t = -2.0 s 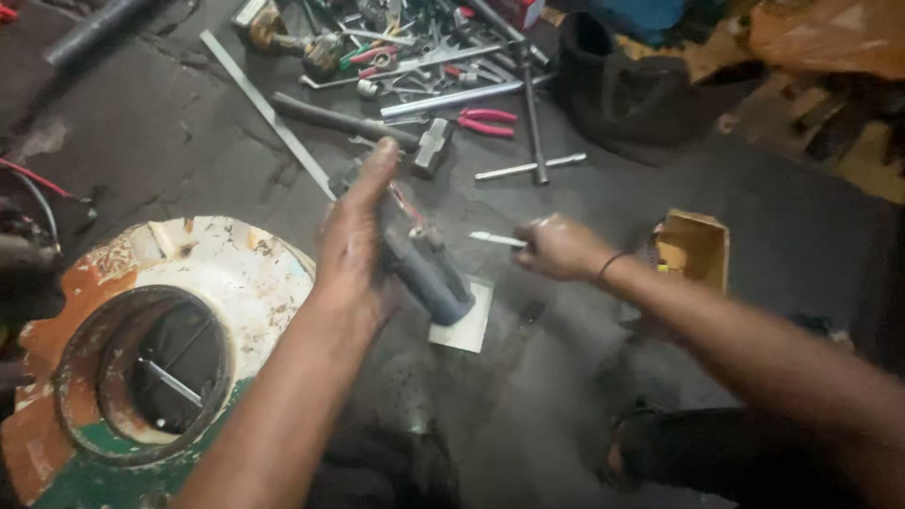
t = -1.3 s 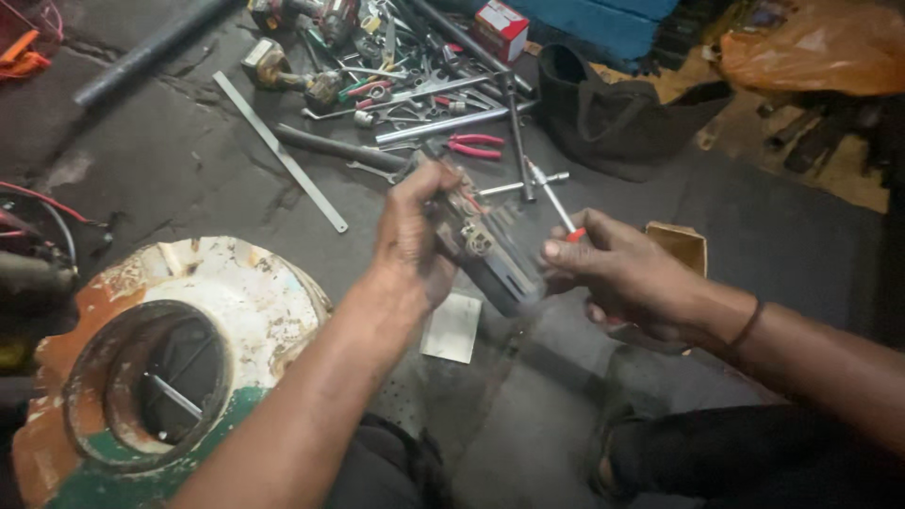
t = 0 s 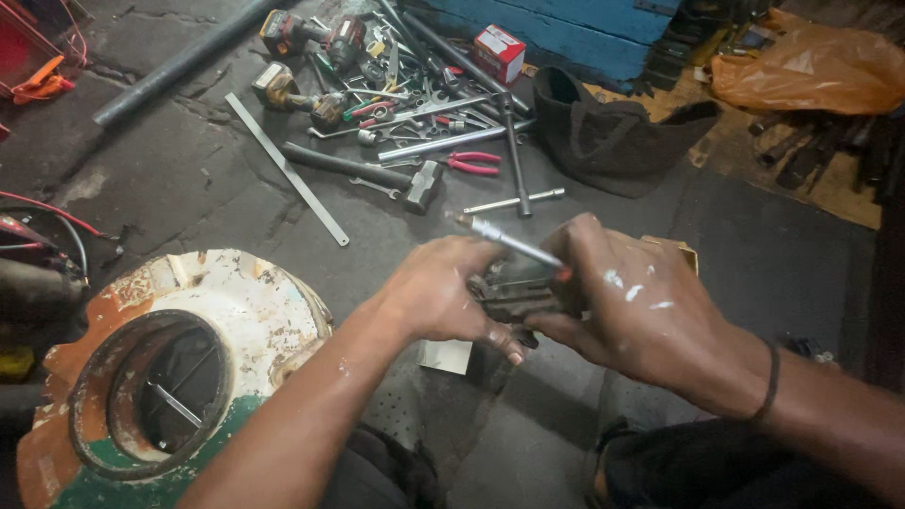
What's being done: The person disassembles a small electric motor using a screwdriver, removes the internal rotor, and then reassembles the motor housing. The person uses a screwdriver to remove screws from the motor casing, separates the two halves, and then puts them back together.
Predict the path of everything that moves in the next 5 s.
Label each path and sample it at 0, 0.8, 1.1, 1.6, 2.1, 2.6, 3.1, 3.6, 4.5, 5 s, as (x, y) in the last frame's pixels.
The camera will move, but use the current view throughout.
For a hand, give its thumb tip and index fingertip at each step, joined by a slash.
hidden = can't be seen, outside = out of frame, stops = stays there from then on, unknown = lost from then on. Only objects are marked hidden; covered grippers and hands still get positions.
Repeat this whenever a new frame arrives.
small black cylindrical electric motor: (518, 293) (473, 201) (468, 192) (463, 195) (470, 196) (488, 217) (491, 220) (493, 223) (498, 233) (502, 255)
screwdriver with red and black handle: (560, 269) (619, 212) (656, 203) (629, 224) (642, 226) (579, 263) (583, 264) (585, 261) (584, 271) (589, 281)
left hand: (511, 361)/(503, 271) (453, 235)/(446, 171) (461, 225)/(449, 164) (450, 224)/(439, 159) (447, 224)/(440, 159) (451, 237)/(468, 183) (459, 240)/(468, 186) (451, 242)/(471, 190) (452, 253)/(476, 202) (460, 267)/(481, 235)
right hand: (540, 325)/(559, 252) (647, 250)/(626, 225) (689, 235)/(646, 215) (651, 269)/(637, 220) (656, 263)/(639, 201) (603, 296)/(593, 256) (606, 293)/(598, 254) (604, 288)/(594, 252) (606, 275)/(590, 260) (582, 255)/(611, 300)

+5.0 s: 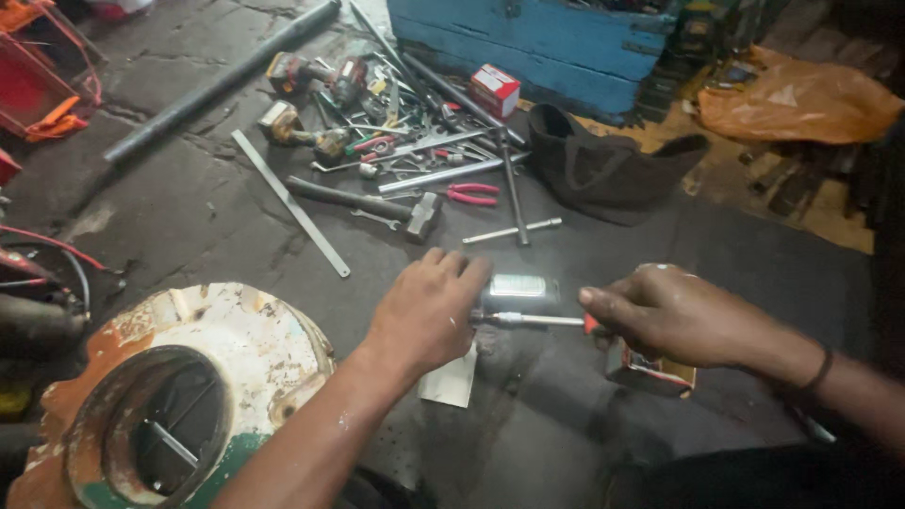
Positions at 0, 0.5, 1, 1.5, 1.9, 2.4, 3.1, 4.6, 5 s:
small black cylindrical electric motor: (501, 297) (493, 311) (487, 282) (497, 332) (474, 286) (480, 314) (477, 304) (473, 291) (469, 285)
screwdriver with red and black handle: (588, 322) (579, 309) (569, 292) (569, 307) (556, 291) (548, 288) (555, 284) (550, 272) (547, 262)
left hand: (459, 309)/(479, 277) (465, 347)/(476, 292) (449, 310)/(457, 254) (468, 360)/(478, 314) (436, 322)/(447, 270) (450, 359)/(459, 294) (437, 333)/(461, 278) (439, 329)/(446, 272) (440, 322)/(441, 260)
right hand: (580, 297)/(612, 341) (586, 293)/(623, 301) (606, 233)/(617, 297) (608, 288)/(621, 287) (596, 251)/(594, 309) (588, 303)/(580, 274) (605, 250)/(605, 284) (608, 250)/(605, 263) (601, 259)/(595, 222)

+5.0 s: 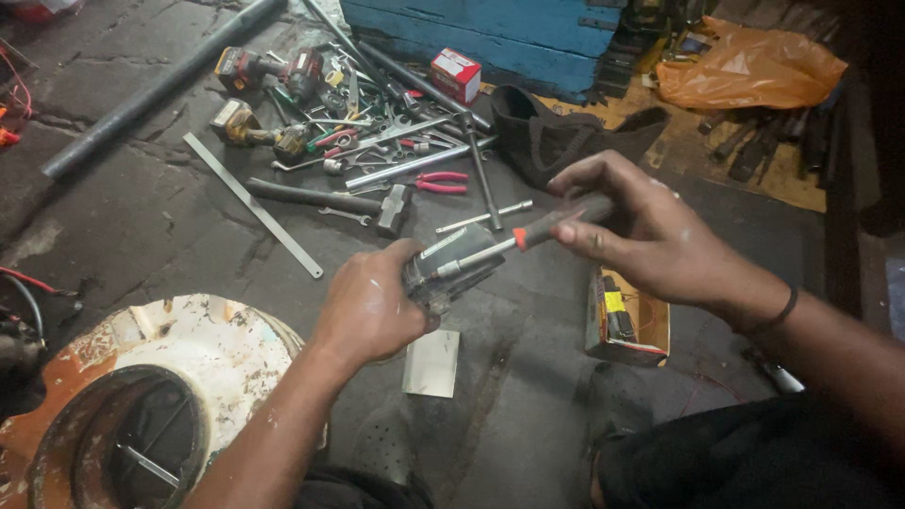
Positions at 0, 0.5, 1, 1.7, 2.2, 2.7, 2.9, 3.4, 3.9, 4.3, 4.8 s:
small black cylindrical electric motor: (447, 270) (451, 273) (450, 275) (452, 277) (449, 276) (451, 276) (452, 276) (464, 291) (456, 279) stops
screwdriver with red and black handle: (519, 239) (524, 243) (523, 250) (523, 245) (520, 245) (523, 247) (524, 243) (533, 250) stops
left hand: (422, 309)/(417, 247) (423, 314)/(423, 253) (426, 315)/(421, 258) (422, 317)/(425, 263) (420, 315)/(418, 264) (427, 318)/(424, 264) (424, 319)/(419, 263) (455, 339)/(442, 265) (448, 329)/(432, 264) stops
right hand: (570, 231)/(562, 196) (575, 232)/(566, 210) (570, 219)/(579, 230) (595, 174)/(567, 216) (569, 231)/(563, 217) (568, 231)/(560, 207) (574, 233)/(576, 192) (591, 204)/(581, 210) (593, 196)/(581, 210) (590, 223)/(581, 190) (594, 209)/(585, 207)

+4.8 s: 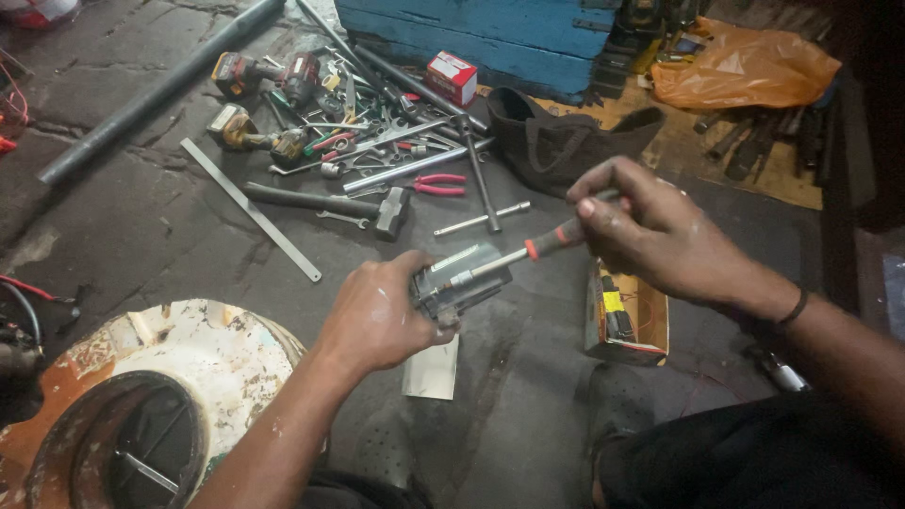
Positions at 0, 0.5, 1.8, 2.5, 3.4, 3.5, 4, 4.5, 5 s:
right hand: (591, 211)/(582, 208) (588, 217)/(583, 213) (603, 217)/(592, 209) (600, 221)/(592, 191) (600, 203)/(590, 214) (616, 217)/(606, 201) (607, 214)/(598, 202) (604, 207)/(593, 208) (607, 213)/(600, 220)

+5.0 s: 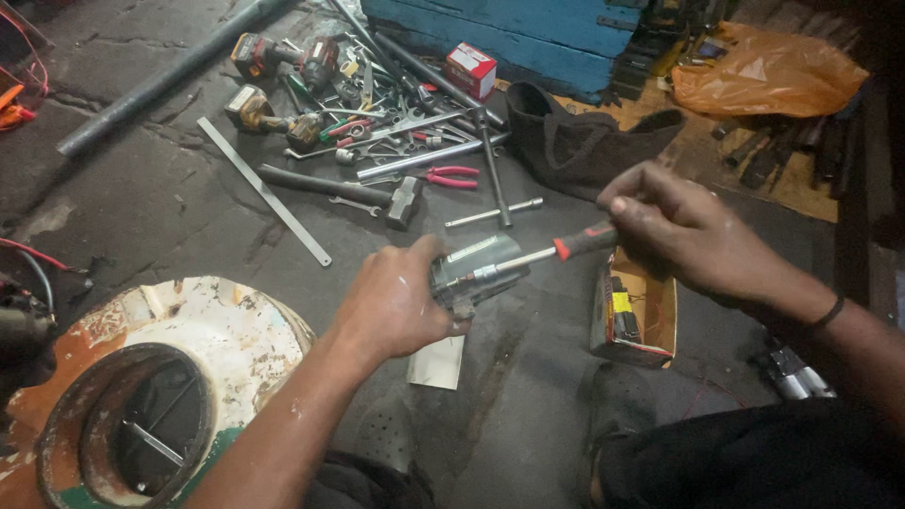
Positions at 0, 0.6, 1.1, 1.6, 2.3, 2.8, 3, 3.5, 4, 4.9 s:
right hand: (625, 210)/(617, 216) (620, 213)/(613, 202) (619, 207)/(610, 211) (622, 221)/(613, 218) (627, 236)/(617, 189) (636, 242)/(622, 195) (622, 212)/(618, 215) (635, 204)/(613, 194) (633, 227)/(619, 201) (621, 237)/(614, 193)

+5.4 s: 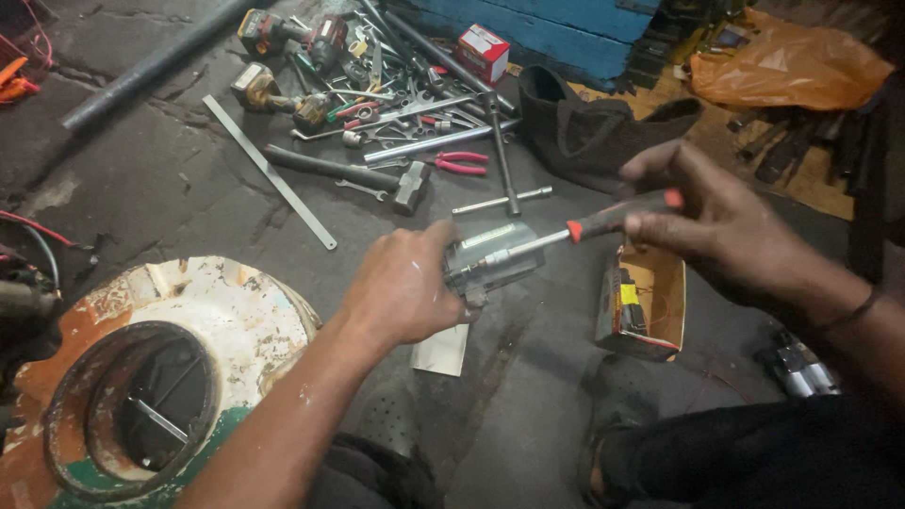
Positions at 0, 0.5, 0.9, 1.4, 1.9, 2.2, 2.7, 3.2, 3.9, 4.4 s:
small black cylindrical electric motor: (488, 257) (490, 259) (487, 259) (487, 252) (500, 291) (502, 304) stops
screwdriver with red and black handle: (574, 230) (577, 236) (576, 243) (646, 220) (545, 295) (532, 297) (547, 291) stops
left hand: (467, 308)/(452, 240) (468, 309)/(452, 245) (465, 307)/(451, 245) (473, 300)/(448, 240) (473, 310)/(470, 279) (481, 311)/(472, 281) (487, 329)/(474, 291) (491, 317)/(477, 285) stops
right hand: (637, 217)/(632, 185) (627, 218)/(623, 189) (618, 242)/(603, 209) (624, 241)/(619, 221) (508, 313)/(508, 285) (512, 314)/(513, 284) (523, 310)/(536, 291) (511, 310)/(530, 288) (528, 310)/(530, 282) (525, 302)/(528, 277)

